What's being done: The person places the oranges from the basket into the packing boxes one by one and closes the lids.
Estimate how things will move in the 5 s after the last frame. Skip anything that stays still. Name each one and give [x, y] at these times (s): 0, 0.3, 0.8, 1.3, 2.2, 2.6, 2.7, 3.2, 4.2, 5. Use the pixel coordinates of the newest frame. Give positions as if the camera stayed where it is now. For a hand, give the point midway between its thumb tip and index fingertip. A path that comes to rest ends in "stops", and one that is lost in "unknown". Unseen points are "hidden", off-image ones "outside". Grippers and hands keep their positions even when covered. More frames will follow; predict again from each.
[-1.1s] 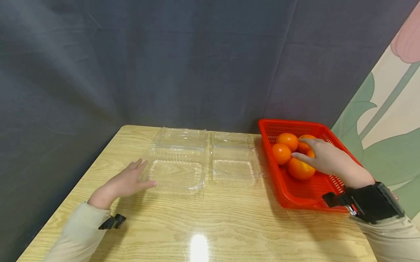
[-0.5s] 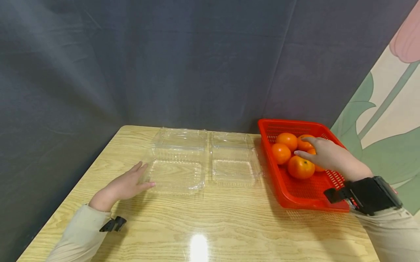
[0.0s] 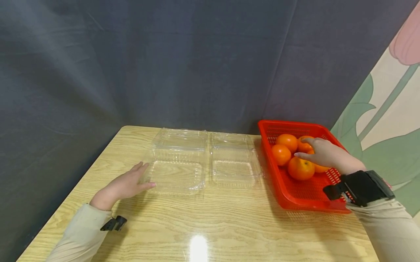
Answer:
large orange: [301, 168] [301, 168] [301, 168] [301, 168] [300, 168] [300, 168] [300, 168] [300, 168] [303, 164] [303, 158]
right hand: [303, 149] [303, 152] [302, 159] [297, 164] [298, 171] [299, 172] [299, 172] [298, 169] [302, 163] [303, 157]

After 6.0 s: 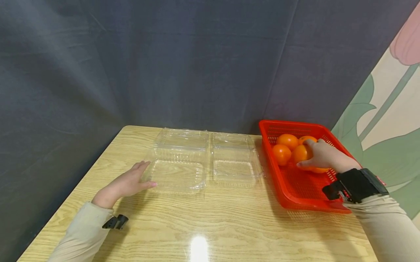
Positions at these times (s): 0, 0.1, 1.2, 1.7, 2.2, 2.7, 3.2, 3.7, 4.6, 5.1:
large orange: [304, 157] [304, 157] [302, 151] [300, 150] [299, 149] [296, 147] [293, 147] [289, 147] [284, 149] [279, 152]
right hand: [304, 155] [304, 155] [304, 150] [302, 149] [301, 148] [298, 147] [295, 146] [291, 148] [287, 150] [282, 152]

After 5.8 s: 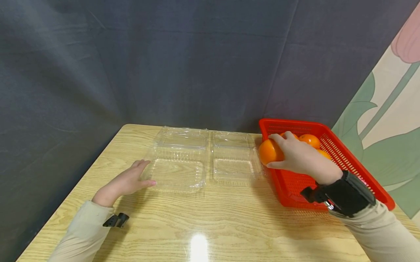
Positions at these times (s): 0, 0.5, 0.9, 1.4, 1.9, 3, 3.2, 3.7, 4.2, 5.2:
large orange: [272, 153] [267, 155] [263, 157] [259, 158] [255, 160] [242, 165] [240, 166] [235, 168] [230, 170] [221, 172]
right hand: [273, 152] [269, 156] [265, 157] [261, 159] [256, 160] [244, 166] [242, 167] [237, 170] [232, 171] [222, 173]

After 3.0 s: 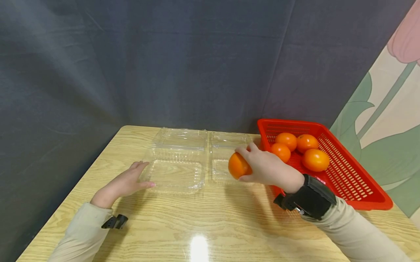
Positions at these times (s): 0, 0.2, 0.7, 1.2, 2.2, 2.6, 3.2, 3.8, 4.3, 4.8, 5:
large orange: [241, 166] [239, 167] [233, 169] [229, 170] [219, 173] [214, 173] [206, 173] [196, 171] [189, 171] [184, 172] [181, 172]
right hand: [243, 166] [241, 167] [236, 170] [230, 172] [221, 174] [214, 174] [207, 173] [197, 171] [190, 172] [184, 172] [182, 173]

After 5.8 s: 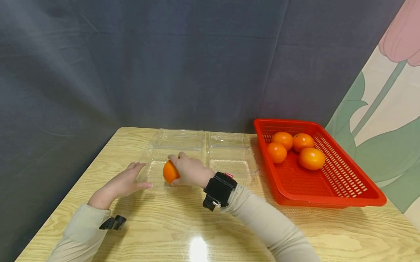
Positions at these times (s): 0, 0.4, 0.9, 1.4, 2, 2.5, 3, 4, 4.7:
large orange: [175, 172] [175, 174] [172, 175] [167, 174] [160, 175] [157, 175] stops
right hand: [174, 172] [176, 174] [172, 175] [169, 174] [164, 173] [162, 172] [160, 172] [172, 179] [188, 177]

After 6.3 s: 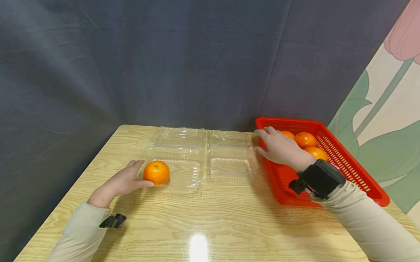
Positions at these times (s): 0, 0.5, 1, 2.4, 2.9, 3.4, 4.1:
right hand: [261, 142] [274, 135] [280, 140] unknown

